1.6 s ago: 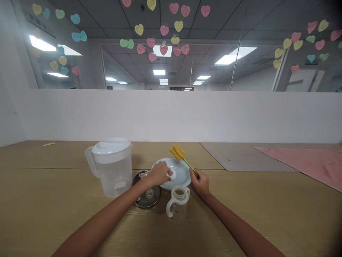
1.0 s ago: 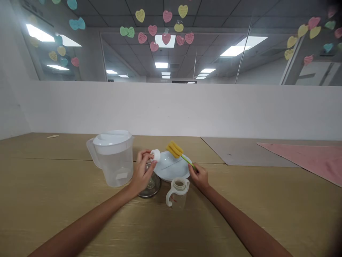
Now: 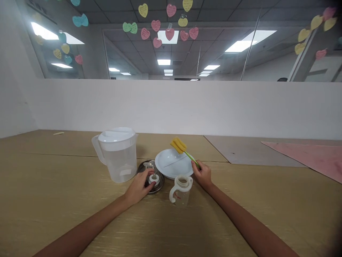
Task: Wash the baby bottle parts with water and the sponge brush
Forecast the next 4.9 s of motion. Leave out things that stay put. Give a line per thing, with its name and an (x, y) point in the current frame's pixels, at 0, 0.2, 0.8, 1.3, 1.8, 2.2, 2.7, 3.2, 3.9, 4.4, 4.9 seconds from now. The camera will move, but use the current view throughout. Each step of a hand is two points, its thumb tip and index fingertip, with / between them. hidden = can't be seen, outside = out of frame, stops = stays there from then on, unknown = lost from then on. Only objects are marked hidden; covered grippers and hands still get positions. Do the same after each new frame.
yellow sponge brush with green handle: (185, 151) (185, 151) (185, 151) (185, 151) (185, 151) (185, 151) (185, 151) (193, 135) (188, 150) (185, 152) (199, 155)
clear baby bottle with white handles: (182, 190) (182, 190) (182, 190) (182, 190) (182, 190) (182, 190) (183, 191) (176, 172) (160, 151) (168, 153) (162, 151)
left hand: (154, 181)/(155, 173) (154, 182)/(154, 173) (153, 183)/(154, 173) (153, 181)/(153, 181) (153, 181)/(156, 182) (169, 188)/(170, 175) (184, 197)/(181, 181) (181, 178)/(178, 162) (167, 154)/(166, 142) (167, 157)/(174, 146) (161, 153)/(169, 146)
right hand: (193, 163)/(195, 170) (193, 163)/(195, 170) (193, 163)/(196, 170) (193, 163)/(196, 170) (193, 163)/(196, 170) (193, 163)/(196, 170) (193, 163)/(196, 170) (200, 148)/(199, 149) (202, 155)/(217, 164) (193, 156)/(204, 163) (212, 157)/(228, 162)

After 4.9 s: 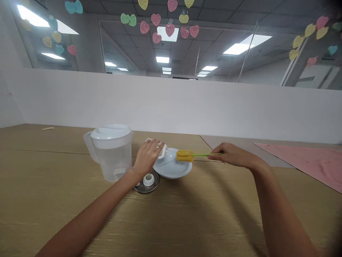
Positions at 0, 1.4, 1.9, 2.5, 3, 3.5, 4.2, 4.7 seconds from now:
yellow sponge brush with green handle: (196, 155) (198, 173) (202, 184) stops
clear baby bottle with white handles: (158, 149) (179, 193) stops
clear valve disc with weighted straw: (141, 166) (141, 166) (141, 166) (136, 179) (154, 158) (163, 152) (164, 156) (167, 161)
thin wire straw brush: (170, 162) (170, 162) (170, 162) (167, 163) (176, 157) (186, 142) (178, 148) (172, 157)
left hand: (157, 152)/(165, 145) (180, 205)/(187, 183) (143, 171)/(143, 174) (140, 167)/(142, 171) (155, 158)/(154, 161) (163, 154)/(162, 158) (167, 158)/(169, 158) (170, 161)/(172, 162)
right hand: (209, 157)/(223, 162) (195, 166)/(199, 170) (176, 160)/(174, 159) (172, 160)/(172, 160) (181, 148)/(179, 148) (185, 141)/(188, 133) (178, 149)/(175, 148) (181, 147)/(179, 147)

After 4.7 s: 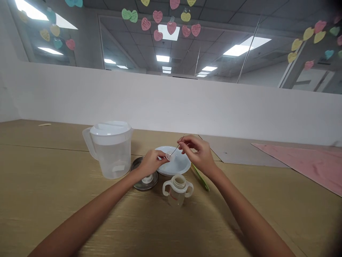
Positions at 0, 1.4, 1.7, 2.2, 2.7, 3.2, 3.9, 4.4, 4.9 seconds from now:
clear valve disc with weighted straw: (167, 157) (167, 153) (166, 153) (168, 155) (166, 155) (165, 162) (179, 153) (185, 178) (180, 180)
thin wire straw brush: (177, 147) (173, 149) (173, 149) (174, 149) (182, 143) (187, 139) (182, 152) (179, 158) (174, 162)
left hand: (170, 159)/(172, 160) (170, 156)/(171, 157) (169, 155)/(171, 157) (169, 159)/(171, 157) (168, 156)/(170, 155) (165, 161)/(166, 165) (175, 154)/(178, 162) (184, 176)/(185, 178) (148, 174)/(147, 172)
right hand: (181, 144)/(179, 144) (170, 153)/(169, 152) (171, 152)/(168, 153) (177, 147)/(173, 149) (190, 138)/(187, 138) (193, 135)/(191, 136) (186, 150)/(184, 152) (187, 157)/(185, 160) (187, 157)/(185, 159)

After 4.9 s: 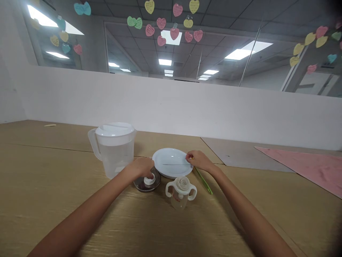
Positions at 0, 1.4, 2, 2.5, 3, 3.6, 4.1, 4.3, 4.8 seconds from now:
clear baby bottle with white handles: (181, 193) (181, 193) (181, 193) (181, 193) (181, 191) (180, 188) stops
white bottle collar with spout: (149, 179) (181, 156) (179, 155) (187, 152) (183, 178) stops
left hand: (151, 175)/(149, 174) (175, 155)/(174, 156) (177, 158)/(171, 152) (175, 160)/(172, 152) (186, 195)/(176, 169) (185, 193)/(177, 173) (185, 190)/(177, 172) (186, 190)/(181, 170) (185, 190)/(177, 168)
right hand: (189, 160)/(187, 161) (183, 166)/(174, 150) (180, 166)/(175, 151) (184, 162)/(182, 150) (191, 188)/(177, 177) (191, 178)/(182, 173) (191, 184)/(188, 186) (189, 175)/(184, 172) (181, 172)/(185, 169)

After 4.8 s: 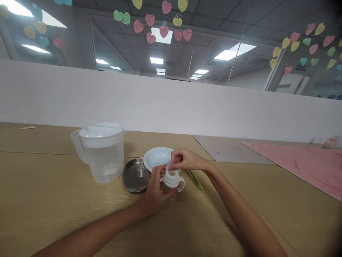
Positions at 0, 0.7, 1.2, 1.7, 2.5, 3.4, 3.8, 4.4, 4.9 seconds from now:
clear baby bottle with white handles: (170, 186) (171, 186) (170, 185) (170, 184) (164, 185) (165, 188) (165, 190) stops
white bottle collar with spout: (172, 176) (172, 176) (171, 176) (171, 175) (166, 174) (167, 176) (166, 173) stops
clear plastic bottle cap: (140, 168) (140, 168) (140, 168) (140, 168) (141, 162) (168, 170) stops
left hand: (176, 188)/(168, 166) (176, 188)/(168, 169) (177, 187)/(168, 167) (171, 186)/(169, 170) (144, 161)/(146, 152) (170, 172)/(173, 162) (173, 175)/(172, 163) (173, 178)/(167, 159) (173, 178)/(169, 162)
right hand: (171, 171)/(175, 167) (171, 180)/(167, 170) (165, 176)/(166, 166) (173, 184)/(175, 172) (170, 188)/(170, 171) (170, 187)/(169, 173) (170, 187)/(170, 176) stops

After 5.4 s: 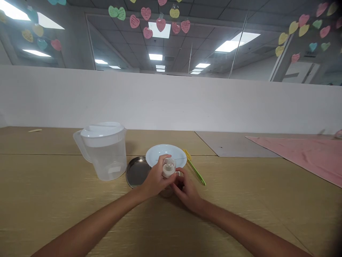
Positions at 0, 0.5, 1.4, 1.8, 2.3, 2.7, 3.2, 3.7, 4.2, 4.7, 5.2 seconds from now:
clear plastic bottle cap: (169, 166) (168, 166) (168, 166) (169, 166) (165, 160) (159, 152) (161, 161) (160, 164) hidden hidden hidden
left hand: (175, 174)/(171, 158) (175, 174)/(171, 159) (176, 174)/(170, 158) (176, 175)/(170, 158) (171, 160)/(169, 152) (165, 151)/(162, 146) (163, 165)/(165, 155) (166, 157)/(171, 160) (170, 176)/(176, 159) (169, 182)/(177, 163) (173, 184)/(180, 165)
right hand: (172, 183)/(172, 173) (172, 183)/(172, 173) (171, 181)/(170, 171) (171, 181)/(170, 171) (170, 183)/(171, 171) (170, 183)/(172, 171) (170, 182)/(171, 172) (170, 182)/(171, 172) (170, 182)/(172, 174) (169, 187)/(174, 176) (168, 190)/(169, 173)

